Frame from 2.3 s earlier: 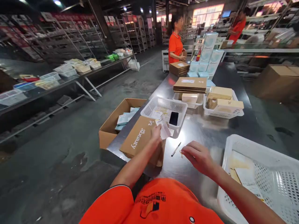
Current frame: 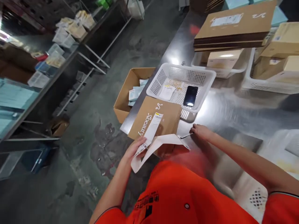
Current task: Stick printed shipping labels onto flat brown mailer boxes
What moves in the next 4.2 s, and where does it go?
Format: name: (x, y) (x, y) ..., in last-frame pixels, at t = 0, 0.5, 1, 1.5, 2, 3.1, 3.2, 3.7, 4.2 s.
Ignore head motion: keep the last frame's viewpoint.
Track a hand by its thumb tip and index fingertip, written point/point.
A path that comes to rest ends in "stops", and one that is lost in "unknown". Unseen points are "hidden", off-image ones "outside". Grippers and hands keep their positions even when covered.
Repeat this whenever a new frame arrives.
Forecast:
strip of printed shipping labels: (166, 136) (160, 134) (161, 131) stops
black and white pen: (186, 136) (196, 111) (153, 120) (152, 120) (151, 119) (155, 120) stops
white paper order slip: (162, 114) (151, 115) (151, 111) stops
right hand: (195, 132)/(191, 133) (187, 115)/(191, 115) (149, 120)/(150, 120) (149, 121)/(150, 121) (149, 120)/(150, 120) (151, 120)/(153, 121) stops

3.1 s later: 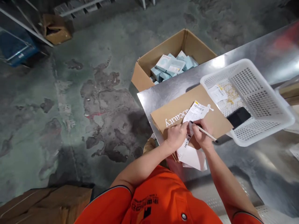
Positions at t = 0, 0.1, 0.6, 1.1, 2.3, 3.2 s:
strip of printed shipping labels: (192, 139) (191, 140) (191, 139) (191, 139) (212, 163) (206, 167)
white paper order slip: (197, 112) (197, 112) (196, 111) (197, 112) (230, 144) hidden
left hand: (185, 127)/(187, 122) (184, 127)/(187, 122) (185, 127)/(187, 122) (185, 127)/(187, 122) (215, 150)/(204, 152) (197, 139)/(193, 143)
right hand: (194, 124)/(193, 125) (193, 124)/(193, 126) (195, 125)/(194, 127) (194, 125)/(193, 127) (242, 141)/(239, 147) (232, 110)/(232, 108)

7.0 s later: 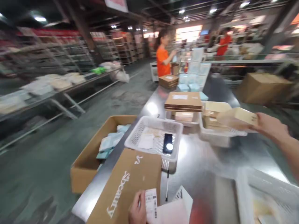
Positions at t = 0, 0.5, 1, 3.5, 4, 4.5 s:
strip of printed shipping labels: (168, 207) outside outside (161, 190) (159, 186) (158, 183)
tan shrink-wrapped product box: hidden (239, 147) (199, 179) hidden hidden hidden
left hand: (145, 191)/(146, 193) (153, 196)/(150, 200) (183, 208)/(188, 210) (145, 140)/(146, 148) unknown

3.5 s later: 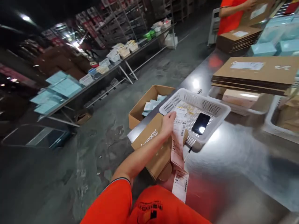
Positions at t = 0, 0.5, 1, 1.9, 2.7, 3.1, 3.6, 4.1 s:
strip of printed shipping labels: (179, 156) (179, 153) (178, 151) (198, 185) (169, 202) (146, 189) (119, 174) (115, 161)
white shipping label: hidden hidden hidden hidden hidden (179, 148) (123, 163) (150, 140)

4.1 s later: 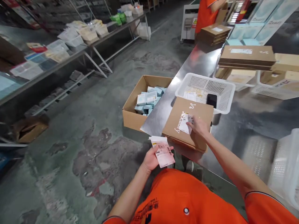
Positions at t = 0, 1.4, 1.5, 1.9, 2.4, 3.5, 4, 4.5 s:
strip of printed shipping labels: (163, 152) (221, 145) (223, 143) (241, 142) (222, 150) (172, 142) (217, 145) (224, 136)
flat brown Sbeauty mailer box: (188, 123) hidden hidden (277, 66) (277, 66) (277, 66) hidden hidden
flat brown mailer box: hidden (191, 126) (191, 126) (191, 126) (191, 126) (191, 126) outside outside
white shipping label: (185, 123) hidden hidden outside hidden hidden hidden hidden
white shipping label: hidden hidden hidden (234, 132) (217, 142) (185, 126) (285, 92) outside
white shipping label: hidden hidden hidden hidden hidden hidden (214, 133) (219, 128)
left hand: (158, 145)/(167, 140) (224, 135)/(214, 133) (227, 134)/(215, 131) (245, 129)/(220, 117) (226, 136)/(214, 138) (170, 139)/(172, 140) (217, 137)/(211, 141) (228, 133)/(220, 139)

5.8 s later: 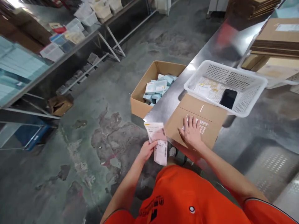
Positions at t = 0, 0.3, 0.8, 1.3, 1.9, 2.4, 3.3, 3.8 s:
strip of printed shipping labels: (158, 142) (175, 138) (214, 150) (237, 154) (193, 166) (163, 156) (195, 149) (204, 137)
flat brown mailer box: (196, 123) (196, 123) outside outside stops
flat brown mailer box: hidden hidden (197, 126) (197, 126) (197, 126) (197, 126) (228, 141) hidden
white shipping label: (189, 126) (192, 129) outside outside stops
white shipping label: (156, 132) (181, 129) (214, 133) (239, 135) (198, 152) (189, 123) (223, 136) hidden
left hand: (158, 145)/(160, 145) (172, 138)/(174, 137) (218, 148)/(212, 148) (246, 153)/(232, 155) (201, 140)/(196, 144) (165, 151)/(164, 152) (189, 147)/(189, 149) (204, 136)/(203, 137)
right hand: (183, 125)/(187, 116) (204, 134)/(209, 128) outside outside (204, 143)/(203, 146) (193, 119)/(199, 114) (259, 161)/(249, 152) unknown

